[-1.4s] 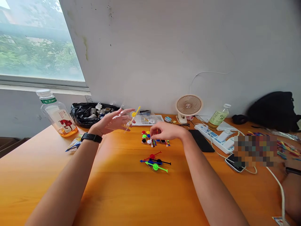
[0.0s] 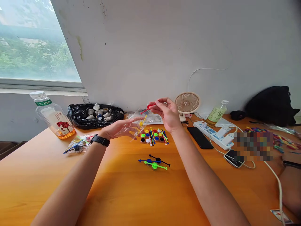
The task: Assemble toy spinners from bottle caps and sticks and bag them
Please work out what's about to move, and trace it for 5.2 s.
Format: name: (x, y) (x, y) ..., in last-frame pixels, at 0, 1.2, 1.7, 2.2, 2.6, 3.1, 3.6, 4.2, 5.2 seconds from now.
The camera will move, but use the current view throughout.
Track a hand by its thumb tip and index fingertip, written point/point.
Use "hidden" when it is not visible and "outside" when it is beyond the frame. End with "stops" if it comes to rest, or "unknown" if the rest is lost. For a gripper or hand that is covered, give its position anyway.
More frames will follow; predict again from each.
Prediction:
clear zip bag with yellow and white spinners: (140, 124) (139, 126) (122, 108) (128, 112) (137, 125) (139, 127) (131, 113) (129, 118) (151, 133)
red toy spinner: (150, 107) (142, 120) (122, 106) (126, 115) hidden hidden hidden hidden hidden
black toy spinner: (159, 161) (159, 161) (158, 161) (147, 130) (156, 101) (139, 126) hidden hidden hidden
blue toy spinner: (149, 161) (149, 161) (149, 161) (149, 161) (149, 161) (149, 161) (149, 161) (152, 163) (163, 113)
left hand: (134, 120)/(145, 119) (139, 115)/(148, 122) (125, 106)/(126, 109) (125, 105)/(130, 113) (135, 110)/(145, 124) (143, 112)/(147, 127) (131, 112)/(134, 112) (137, 116)/(137, 115) (156, 127)/(154, 128)
right hand: (155, 99)/(158, 102) (150, 115)/(149, 114) (151, 159)/(150, 155) (148, 120)/(148, 119) (165, 94)/(167, 95) (143, 112)/(142, 115) (151, 113)/(151, 109) (148, 166)/(146, 160) (167, 109)/(169, 109)

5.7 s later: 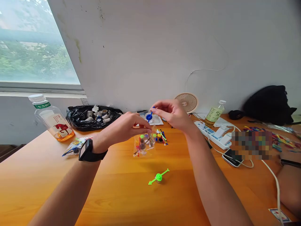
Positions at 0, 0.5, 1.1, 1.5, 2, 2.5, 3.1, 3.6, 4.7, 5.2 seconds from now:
clear zip bag with yellow and white spinners: (143, 142) (140, 143) (133, 140) (132, 143) (130, 152) (128, 147) (135, 157) (139, 144) (137, 133) (140, 133)
red toy spinner: (138, 147) (134, 150) hidden hidden hidden hidden (139, 158) (142, 146) (140, 136) (140, 134)
black toy spinner: (142, 146) (138, 148) hidden hidden hidden hidden (135, 159) (139, 148) hidden hidden
blue toy spinner: (149, 117) (145, 145) (135, 145) (134, 145) (131, 152) (128, 147) (129, 158) (133, 148) (129, 137) (134, 136)
green toy spinner: (159, 178) (159, 178) (158, 176) (156, 171) (149, 119) (136, 130) (136, 140) (143, 141) hidden (144, 135)
left hand: (152, 131)/(152, 133) (150, 129)/(149, 131) (124, 131)/(129, 134) (131, 138)/(134, 138) (128, 135)/(133, 142) (129, 134)/(126, 137) (134, 138)/(132, 139) (133, 131)/(136, 132) (134, 120)/(138, 123) (134, 119)/(137, 119)
right hand: (153, 109)/(154, 112) (150, 119)/(153, 125) (157, 183)/(151, 179) (155, 175)/(151, 172) (155, 112)/(155, 111) (140, 129)/(138, 129) (143, 136)/(138, 137) (149, 136)/(143, 139) (145, 135)/(139, 119) (143, 126)/(140, 126)

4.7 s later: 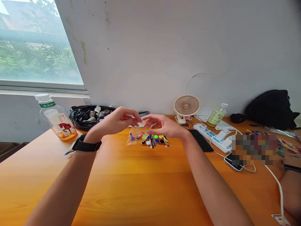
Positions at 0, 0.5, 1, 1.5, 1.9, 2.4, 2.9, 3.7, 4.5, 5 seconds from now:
clear zip bag with yellow and white spinners: (140, 134) (143, 134) (144, 128) (143, 126) (145, 127) (147, 124) (147, 127) (147, 123) stops
red toy spinner: (142, 137) (143, 135) (148, 131) (146, 132) (148, 132) (149, 129) (150, 132) (148, 127) (149, 126) (150, 125)
black toy spinner: hidden hidden (144, 130) (142, 130) (144, 130) (146, 127) (146, 130) (145, 125) (145, 124) (146, 122)
blue toy spinner: (133, 138) (137, 137) (139, 129) (137, 129) (139, 129) (140, 126) (140, 128) (140, 124) stops
green toy spinner: hidden (148, 136) (150, 128) (148, 128) (150, 127) (151, 125) (152, 127) (150, 123) (149, 121) (151, 121)
left hand: (137, 121)/(141, 124) (138, 120)/(140, 120) (144, 120)/(142, 107) (140, 115)/(141, 110) (137, 113)/(139, 114) (141, 113)/(140, 108) (141, 114)/(139, 114) (141, 113)/(138, 112) (141, 113)/(141, 108) (139, 112)/(138, 113)
right hand: (148, 136)/(142, 120) (146, 128)/(143, 128) (152, 112)/(148, 116) (155, 114)/(151, 111) (159, 113)/(155, 115) (154, 115)/(154, 106) (155, 113)/(153, 112) (153, 112)/(152, 111) (154, 112)/(153, 108) (156, 110)/(155, 111)

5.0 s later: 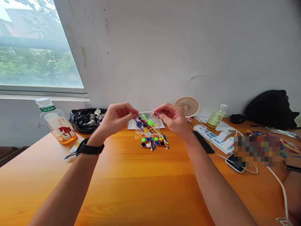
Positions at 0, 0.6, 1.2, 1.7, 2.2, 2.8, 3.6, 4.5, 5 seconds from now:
clear zip bag with yellow and white spinners: (147, 126) (145, 127) (145, 135) (138, 132) (101, 137) (98, 141) (95, 140) stops
red toy spinner: (150, 127) (147, 129) (147, 139) hidden hidden hidden hidden hidden hidden
blue toy spinner: (139, 124) (140, 126) (137, 134) (130, 133) hidden hidden hidden hidden hidden
green toy spinner: (150, 123) (150, 127) (148, 133) (139, 133) hidden hidden hidden hidden hidden
white round cap: (148, 145) (148, 145) (148, 145) (148, 145) (148, 145) (148, 145) (147, 145) (148, 157) (151, 161)
left hand: (138, 114)/(138, 115) (145, 117)/(143, 113) (147, 124)/(148, 124) (136, 125)/(136, 125) (109, 129)/(109, 129) (114, 137)/(109, 139) (148, 148)/(148, 147) (148, 161)/(149, 158) (149, 168)/(154, 162)
right hand: (155, 112)/(154, 113) (149, 118)/(149, 120) (148, 123)/(152, 127) (146, 125)/(153, 130) (155, 135)/(158, 139) (153, 140)/(151, 141) (151, 145)/(152, 145) (150, 147)/(152, 146) (152, 148)/(151, 144)

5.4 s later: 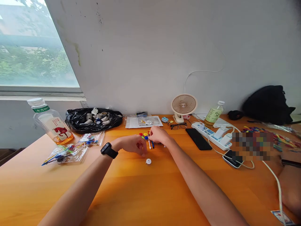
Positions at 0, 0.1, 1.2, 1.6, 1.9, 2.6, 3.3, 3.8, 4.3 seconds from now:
white arrow stick: (150, 143) (149, 141) (150, 143) (150, 129) (156, 117) (159, 133) (154, 139) stops
left hand: (144, 156)/(145, 155) (141, 152)/(142, 151) (147, 145)/(149, 137) (148, 144)/(148, 131) (149, 144)/(149, 132) (145, 145)/(143, 133) (141, 152)/(147, 143) stops
right hand: (151, 139)/(150, 138) (151, 137)/(150, 136) (151, 141)/(150, 141) (150, 128)/(151, 129) (156, 117)/(159, 118) (158, 135)/(158, 134) (160, 142)/(155, 143) (158, 143)/(152, 144) (160, 145)/(153, 145)

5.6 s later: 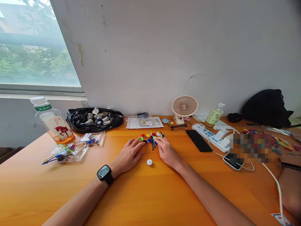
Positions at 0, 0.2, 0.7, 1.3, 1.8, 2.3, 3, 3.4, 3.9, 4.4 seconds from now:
white arrow stick: (154, 139) (154, 140) (154, 140) (155, 142) (154, 143) (150, 146) (150, 145) (150, 148) (149, 159) (150, 158)
left hand: (142, 152)/(146, 144) (142, 152)/(147, 144) (145, 145)/(142, 132) (145, 144)/(143, 134) (142, 142)/(142, 134) (140, 141)/(141, 134) (141, 139)/(143, 135) (149, 149)/(150, 151) (146, 160)/(146, 162) (148, 163)/(151, 161)
right hand: (160, 144)/(151, 141) (159, 145)/(150, 142) (162, 145)/(154, 144) (163, 147)/(155, 148) (163, 147)/(157, 148) (160, 150)/(153, 150) (158, 148)/(154, 149) (155, 148)/(152, 148) (152, 160)/(153, 159) (150, 157)/(154, 158)

